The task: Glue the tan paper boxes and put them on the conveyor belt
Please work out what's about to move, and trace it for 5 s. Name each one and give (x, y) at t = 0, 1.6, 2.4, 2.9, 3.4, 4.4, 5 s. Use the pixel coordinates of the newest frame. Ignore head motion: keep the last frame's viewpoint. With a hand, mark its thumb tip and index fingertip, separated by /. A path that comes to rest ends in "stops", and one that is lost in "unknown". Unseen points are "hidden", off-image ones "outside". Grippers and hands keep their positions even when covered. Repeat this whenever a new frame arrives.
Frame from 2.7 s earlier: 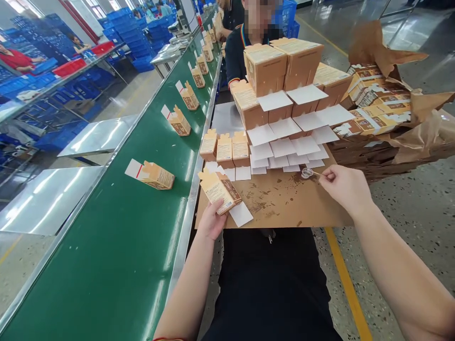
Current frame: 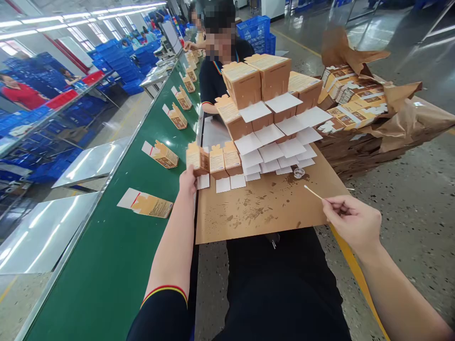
thin wooden glue stick: (314, 193) (268, 211) (284, 210) (306, 201) (310, 183) (261, 220) (266, 214)
tan paper box: (197, 159) hidden (165, 221) (167, 148) stops
tan paper box: (217, 161) (217, 161) (217, 161) (217, 161) (218, 171) (221, 200) (227, 202)
right hand: (322, 202)/(323, 207) (276, 217)/(277, 223) (291, 214)/(293, 221) (311, 207)/(313, 213) (317, 190)/(319, 195) (272, 223)/(273, 230) (274, 219)/(274, 227)

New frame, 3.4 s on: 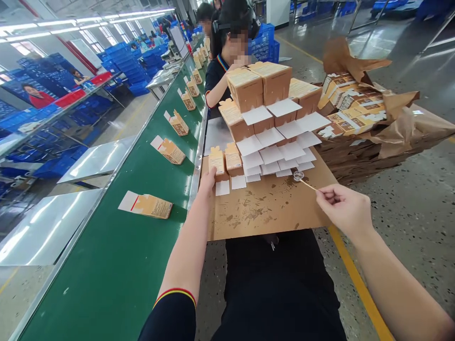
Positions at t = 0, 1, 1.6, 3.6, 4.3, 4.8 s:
thin wooden glue stick: (309, 186) (260, 220) (265, 215) (320, 192) (305, 176) (252, 225)
tan paper box: (220, 172) (222, 199) (228, 201) (183, 140) stops
tan paper box: (233, 159) (233, 159) (233, 159) (224, 162) (214, 196) (220, 195)
right hand: (315, 192)/(317, 197) (271, 224)/(272, 231) (274, 220)/(273, 227) (327, 200)/(327, 205) (307, 184)/(309, 188) (261, 229)/(263, 237)

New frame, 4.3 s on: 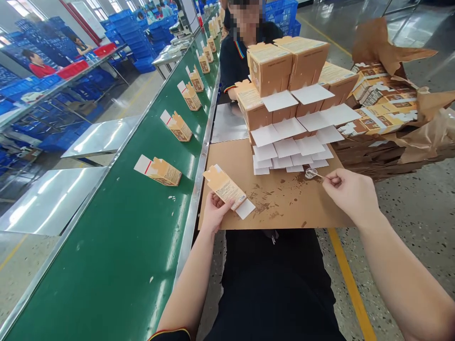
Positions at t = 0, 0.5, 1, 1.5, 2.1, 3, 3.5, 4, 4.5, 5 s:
thin wooden glue stick: (318, 174) (256, 219) (276, 206) (279, 209) (297, 199) (330, 201) (315, 177) (316, 175) (250, 221) (269, 209)
tan paper box: (225, 187) (232, 187) (248, 194) (251, 196) (170, 191) stops
tan paper box: (270, 69) (270, 69) (270, 69) (270, 69) (270, 69) (260, 62) (207, 169) (223, 191) (228, 193) (232, 200)
left hand: (233, 199)/(222, 192) (238, 201)/(223, 193) (248, 212)/(228, 199) (246, 212)/(226, 200) (163, 212)/(127, 221) (262, 93)/(255, 57) (198, 185)/(188, 160) (234, 207)/(219, 190) (240, 207)/(221, 195) (244, 213)/(220, 199)
right hand: (319, 183)/(320, 188) (264, 223)/(265, 231) (283, 213)/(283, 219) (287, 215)/(287, 222) (305, 207)/(304, 213) (341, 212)/(335, 218) (321, 181)/(323, 185) (321, 183)/(322, 186) (258, 226)/(259, 234) (278, 215)/(277, 223)

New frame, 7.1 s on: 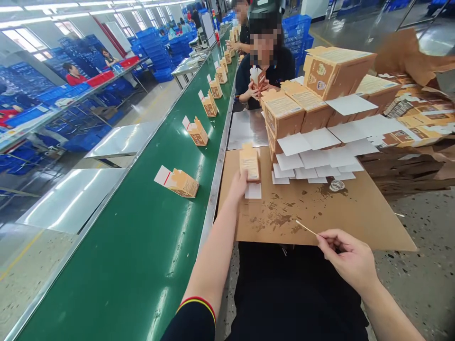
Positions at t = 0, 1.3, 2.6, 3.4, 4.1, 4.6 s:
thin wooden glue stick: (307, 228) (299, 222) (344, 186) (345, 183) (341, 187) (281, 231)
tan paper box: (249, 163) (269, 198) (221, 138) stops
tan paper box: hidden hidden (254, 163) (230, 191) (258, 198) (261, 196)
left hand: (249, 168)/(248, 170) (269, 219)/(254, 202) (216, 193)/(203, 183) (232, 198)/(227, 185) (266, 208)/(250, 193) (267, 208)/(251, 196)
right hand: (316, 238)/(317, 244) (305, 229)/(307, 236) (354, 188)/(355, 196) (352, 185)/(345, 193) (352, 187)/(350, 194) (291, 237)/(291, 247)

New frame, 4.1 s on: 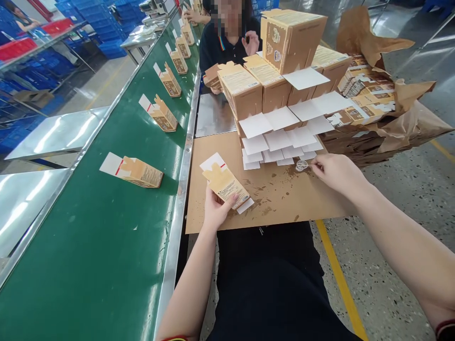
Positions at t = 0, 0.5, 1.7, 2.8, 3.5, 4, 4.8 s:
thin wooden glue stick: (307, 166) (254, 214) (281, 205) (295, 201) (308, 167) (252, 211) (277, 201)
tan paper box: (225, 185) (229, 182) (204, 193) (171, 118) stops
tan paper box: (213, 77) (213, 77) (213, 77) (221, 138) (219, 185) (225, 183) (236, 192)
left hand: (237, 194)/(222, 181) (239, 194)/(223, 183) (203, 198)/(180, 190) (222, 146)/(216, 149) (234, 200)/(220, 186) (239, 196)/(219, 185) (244, 208)/(224, 194)
right hand: (316, 165)/(314, 172) (263, 218)/(263, 227) (290, 211)/(289, 216) (306, 207)/(303, 212) (313, 169)/(314, 174) (261, 215)/(260, 222) (286, 206)/(285, 213)

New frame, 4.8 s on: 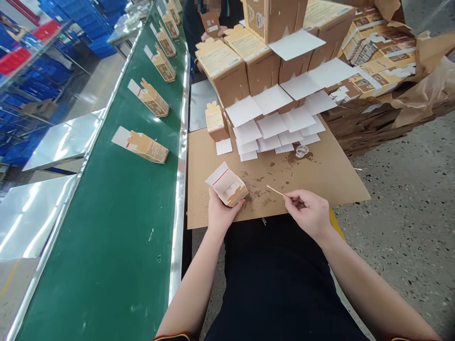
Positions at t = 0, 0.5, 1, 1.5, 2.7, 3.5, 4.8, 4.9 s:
thin wooden glue stick: (276, 191) (281, 185) (310, 184) (306, 188) (309, 151) (245, 213) (277, 190) (278, 189)
tan paper box: (229, 187) (125, 206) (119, 190) stops
tan paper box: hidden hidden (210, 104) (211, 108) (224, 188) (207, 186) (127, 208) (129, 206)
left hand: (243, 200)/(223, 187) (156, 201)/(121, 203) unknown
right hand: (286, 196)/(285, 203) (290, 191)/(290, 196) (318, 191)/(317, 196) (318, 194)/(315, 199) (316, 154)/(316, 158) (255, 215)/(255, 224) (287, 195)/(287, 201) (288, 194)/(289, 199)

